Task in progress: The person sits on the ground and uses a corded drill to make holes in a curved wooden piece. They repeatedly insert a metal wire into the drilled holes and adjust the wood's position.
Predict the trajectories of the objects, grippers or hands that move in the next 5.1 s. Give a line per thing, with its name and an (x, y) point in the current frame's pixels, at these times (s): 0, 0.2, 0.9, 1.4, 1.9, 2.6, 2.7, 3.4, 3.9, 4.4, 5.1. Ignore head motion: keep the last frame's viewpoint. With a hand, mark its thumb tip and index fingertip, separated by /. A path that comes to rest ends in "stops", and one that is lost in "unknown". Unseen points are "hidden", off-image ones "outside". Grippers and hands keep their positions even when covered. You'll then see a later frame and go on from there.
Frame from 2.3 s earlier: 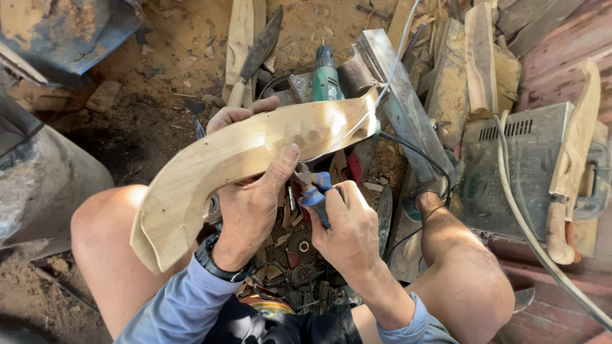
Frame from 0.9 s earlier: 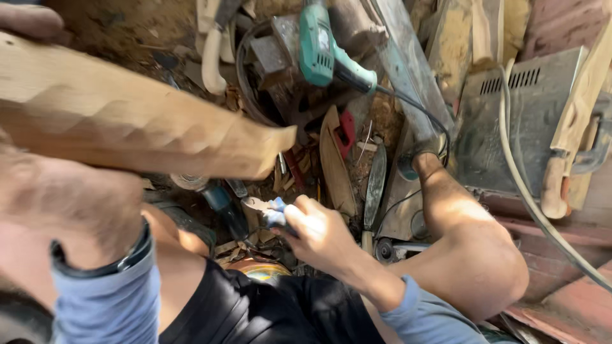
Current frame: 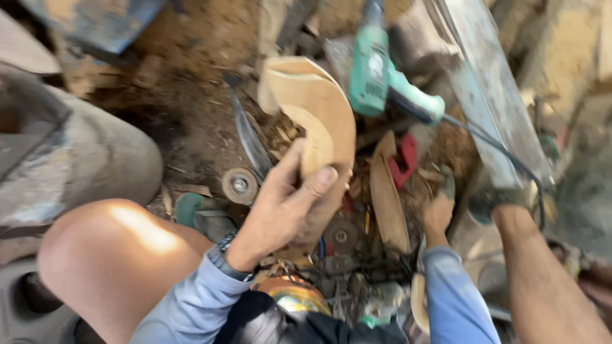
curved wooden sheath: (323, 158) (312, 156) (297, 177) (271, 170) (351, 184) (310, 134) (312, 138) (320, 141) (314, 151) (300, 174) (302, 200)
metal wire: hidden hidden (419, 202) (364, 233) (364, 170) (352, 242) (355, 287) (350, 282) hidden hidden hidden
left hand: (327, 171)/(331, 146) (319, 163)/(326, 139) (302, 130)/(307, 120) (225, 97)/(248, 93) (322, 206)/(307, 187) (286, 119)/(296, 120) (283, 123)/(294, 124) (284, 121)/(303, 110) (278, 113)/(292, 111) (265, 115)/(277, 103) (268, 126)/(282, 127)
right hand: (405, 195)/(410, 197) (404, 200)/(411, 203) (415, 207)/(428, 194) (359, 228)/(359, 216) (396, 203)/(403, 184) (351, 205)/(342, 184) (334, 221)/(331, 193) (335, 233)/(326, 205) (335, 230)/(321, 215) (334, 234)/(321, 223) (327, 236)/(314, 223)

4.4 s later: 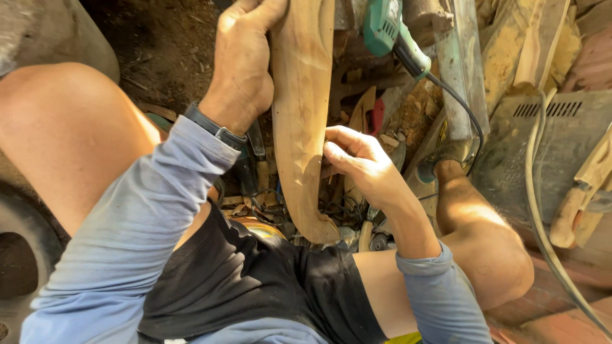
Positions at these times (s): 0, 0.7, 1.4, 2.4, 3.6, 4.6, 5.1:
curved wooden sheath: (302, 81) (291, 116) (292, 101) (310, 65) (312, 68) stops
green corded drill: (384, 24) (384, 24) (384, 24) (473, 98) (401, 131) (389, 127) (387, 126)
left hand: outside (268, 25)/(278, 36) (283, 28)/(289, 22) (309, 49)/(301, 50) (310, 61)/(303, 58) (310, 70)/(299, 70) (311, 73)/(300, 73)
right hand: (327, 148)/(310, 140) (317, 151)/(301, 142) (383, 88)/(411, 33) (433, 140)/(452, 107) (383, 181)/(393, 160) (375, 176)/(388, 151) (373, 173)/(387, 150)

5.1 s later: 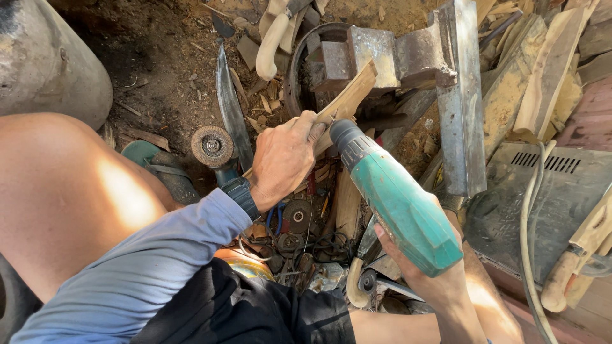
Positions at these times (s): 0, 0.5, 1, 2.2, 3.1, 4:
curved wooden sheath: (325, 124) (324, 125) (292, 106) (319, 138) (287, 143) (312, 138)
green corded drill: (400, 203) (395, 199) (422, 198) (406, 64) stops
left hand: (323, 127)/(311, 125) (316, 128)/(314, 122) (299, 78)/(291, 76) (326, 63)/(331, 81) (293, 65)/(298, 51) (312, 103)/(311, 109)
right hand: (379, 232)/(393, 210) (376, 229)/(392, 201) (398, 222)/(414, 187) (391, 107)/(428, 54) (390, 306)/(384, 288) (306, 193)/(316, 193)

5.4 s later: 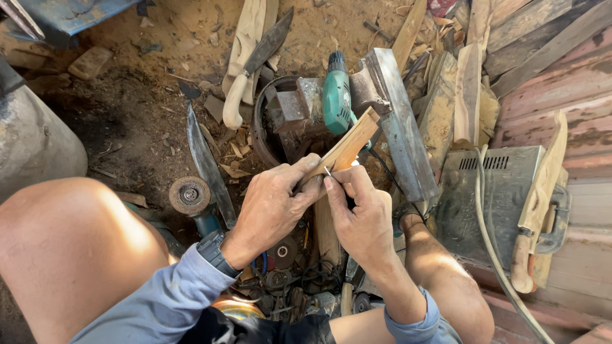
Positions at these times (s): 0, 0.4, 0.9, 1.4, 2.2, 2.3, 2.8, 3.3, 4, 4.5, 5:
curved wooden sheath: (325, 167) (326, 167) (321, 172) (318, 171) (315, 172) (314, 172) (314, 174) (309, 173) (301, 190) (302, 195) (293, 204)
metal wire: (328, 172) (330, 174) (398, 218) (409, 209) (315, 186) (391, 202) (391, 205) (310, 185) (310, 196) (318, 205) (324, 214)
left hand: (319, 183)/(317, 156) (319, 185)/(318, 162) (313, 192)/(311, 172) (306, 192)/(308, 165) (302, 197)/(303, 173) (300, 199)/(302, 171) (301, 201)/(302, 172) (301, 199)/(302, 176) (300, 203)/(295, 190) (304, 217)/(300, 200) (305, 228)/(306, 205)
right hand: (329, 179)/(336, 180) (329, 182)/(336, 182) (327, 190)/(328, 181) (331, 198)/(331, 192) (322, 193)/(318, 197) (322, 197)/(321, 197) (320, 196)/(321, 200) (320, 197)/(314, 203) (323, 207)/(318, 208) (334, 215)/(326, 211) (337, 222)/(328, 216)

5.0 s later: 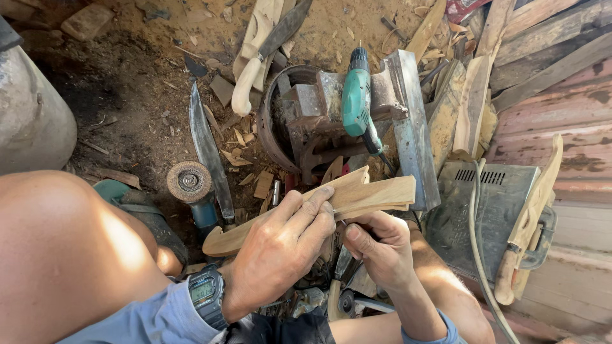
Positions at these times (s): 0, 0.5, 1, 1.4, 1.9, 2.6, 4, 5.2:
curved wooden sheath: (311, 208) (311, 207) (308, 199) (334, 200) (323, 196) (309, 217) (323, 56) (337, 86)
blue-handled pliers: hidden hidden hidden hidden hidden hidden (323, 176) (346, 184)
metal wire: (343, 223) (343, 223) (374, 227) (402, 230) (442, 235) (305, 153) (197, 141) (224, 184)
left hand: (320, 236)/(326, 212) (320, 238)/(328, 211) (323, 239)/(327, 217) (329, 222)/(352, 197) (314, 221)/(344, 187) (277, 198)/(292, 200) (291, 130)/(290, 87) (302, 157)/(304, 105)
right hand: (351, 230)/(341, 221) (352, 232)/(340, 223) (347, 238)/(339, 223) (366, 237)/(350, 227) (363, 224)/(365, 215) (309, 246)/(315, 241) (306, 201)/(317, 203) (359, 209)/(368, 195)

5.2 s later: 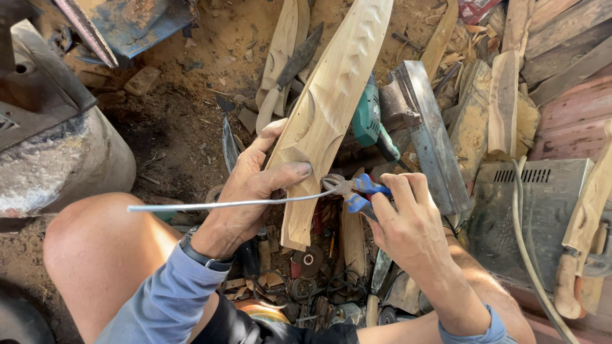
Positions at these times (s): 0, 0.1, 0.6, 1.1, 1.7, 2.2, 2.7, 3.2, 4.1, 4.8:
curved wooden sheath: (327, 105) (329, 106) (316, 137) (309, 149) (301, 126) (300, 115) (315, 109) (326, 117) (331, 140) (328, 162)
blue-handled pliers: (356, 192) (355, 194) (348, 200) (336, 207) (332, 126) (328, 118) (332, 122) stops
metal wire: (244, 203) (245, 199) (234, 166) (265, 126) (257, 97) (252, 88) (315, 100) (342, 200) hidden hidden
green corded drill: (367, 115) (367, 115) (367, 115) (367, 115) (367, 115) (367, 115) (367, 115) (367, 115) (364, 123) (391, 221)
left hand: (304, 170)/(304, 126) (305, 171)/(304, 127) (306, 183)/(313, 165) (310, 188)/(310, 186) (297, 168)/(299, 166) (298, 168)/(300, 165) (312, 194)/(314, 182) (305, 175)/(287, 135) (309, 194)/(308, 173) (303, 211)/(302, 196)
right hand: (373, 215)/(378, 200) (369, 215)/(376, 201) (364, 221)/(368, 204) (351, 228)/(357, 215) (320, 141)/(336, 132) (317, 145)/(315, 116) (321, 174)/(326, 146) (344, 228)/(346, 241) (368, 149)/(385, 108) (403, 252)/(402, 217)

